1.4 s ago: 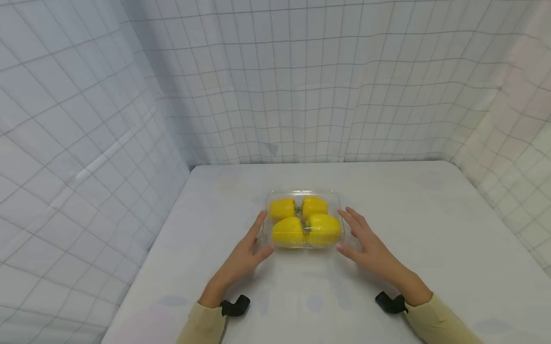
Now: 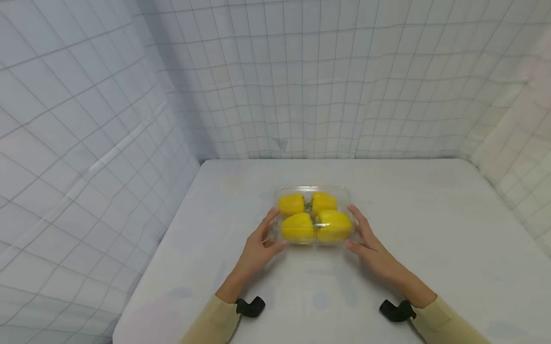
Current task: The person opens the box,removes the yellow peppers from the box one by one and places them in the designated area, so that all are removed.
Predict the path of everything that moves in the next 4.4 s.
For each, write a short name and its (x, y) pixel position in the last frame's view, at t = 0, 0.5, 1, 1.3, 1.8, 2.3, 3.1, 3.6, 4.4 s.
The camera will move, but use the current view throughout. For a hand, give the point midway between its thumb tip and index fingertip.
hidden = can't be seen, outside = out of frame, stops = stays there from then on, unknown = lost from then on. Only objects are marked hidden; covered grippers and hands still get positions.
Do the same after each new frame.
left hand: (274, 227) (272, 227) (270, 226) (268, 225) (267, 224) (266, 222) (267, 206) (264, 194) (265, 188)
right hand: (338, 224) (340, 223) (340, 223) (341, 224) (342, 225) (342, 220) (345, 207) (346, 196) (339, 189)

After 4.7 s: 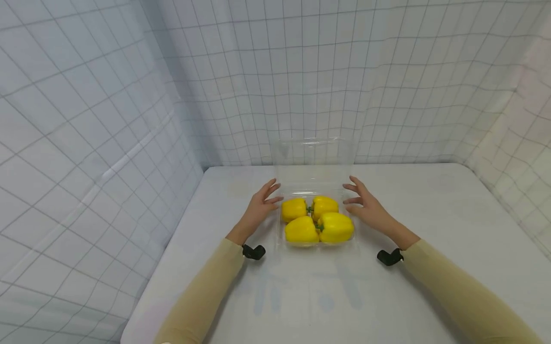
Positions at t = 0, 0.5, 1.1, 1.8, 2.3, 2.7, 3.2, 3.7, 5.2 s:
left hand: (268, 191) (269, 192) (267, 197) (266, 206) (267, 218) (268, 221) stops
right hand: (339, 191) (339, 191) (338, 193) (341, 198) (327, 211) (319, 224) (314, 227) stops

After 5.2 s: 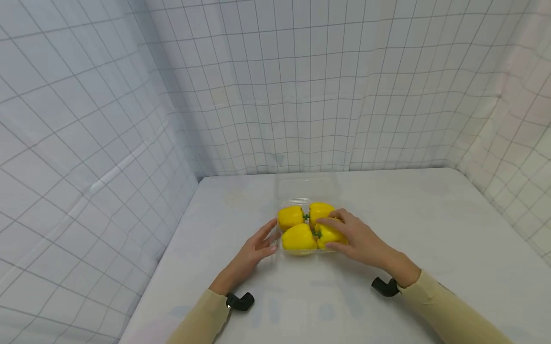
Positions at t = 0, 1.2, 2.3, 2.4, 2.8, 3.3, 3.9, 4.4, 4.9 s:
yellow bell pepper: (331, 234) (338, 221) (349, 205) (349, 204) (352, 200) (360, 197) (365, 201) (365, 206) (365, 206)
right hand: (313, 235) (322, 218) (336, 203) (337, 203) (340, 201) (347, 198) (356, 200) stops

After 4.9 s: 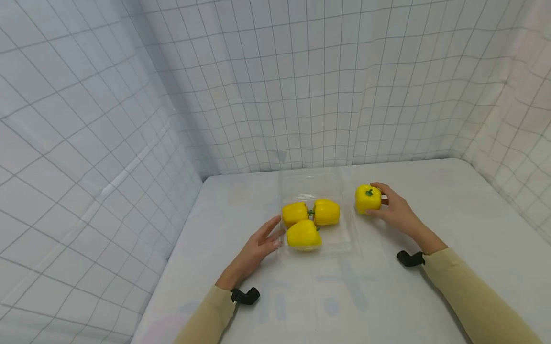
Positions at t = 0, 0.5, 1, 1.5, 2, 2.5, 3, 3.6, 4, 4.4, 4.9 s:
right hand: (359, 197) (360, 197) (363, 193) (363, 190) (361, 189) (354, 193) (345, 199) (337, 205) (329, 212) (320, 212) (311, 215)

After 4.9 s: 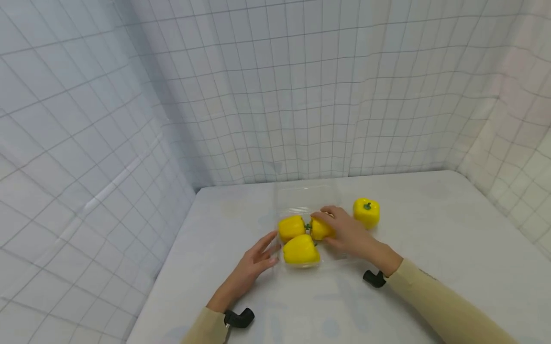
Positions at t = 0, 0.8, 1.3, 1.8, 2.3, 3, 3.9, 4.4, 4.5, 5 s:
yellow bell pepper: (324, 226) (323, 225) (323, 225) (323, 225) (323, 223) (325, 220) (338, 204) (346, 197) (349, 196) (357, 190)
right hand: (309, 228) (308, 229) (308, 229) (307, 229) (307, 227) (312, 225) (326, 210) (333, 203) (335, 202) (344, 195)

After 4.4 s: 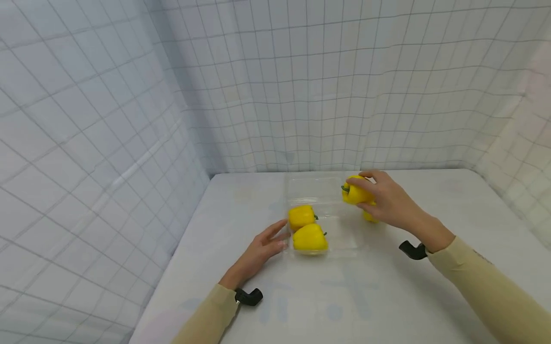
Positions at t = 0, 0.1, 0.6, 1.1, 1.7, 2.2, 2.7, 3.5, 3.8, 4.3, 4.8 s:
yellow bell pepper: (358, 190) (361, 189) (369, 184) (390, 179) (408, 190) (411, 198) (409, 202) (405, 211) stops
right hand: (345, 196) (346, 195) (356, 189) (375, 185) (394, 195) (400, 202) (401, 207) (397, 214) (397, 210) (394, 210) (392, 209)

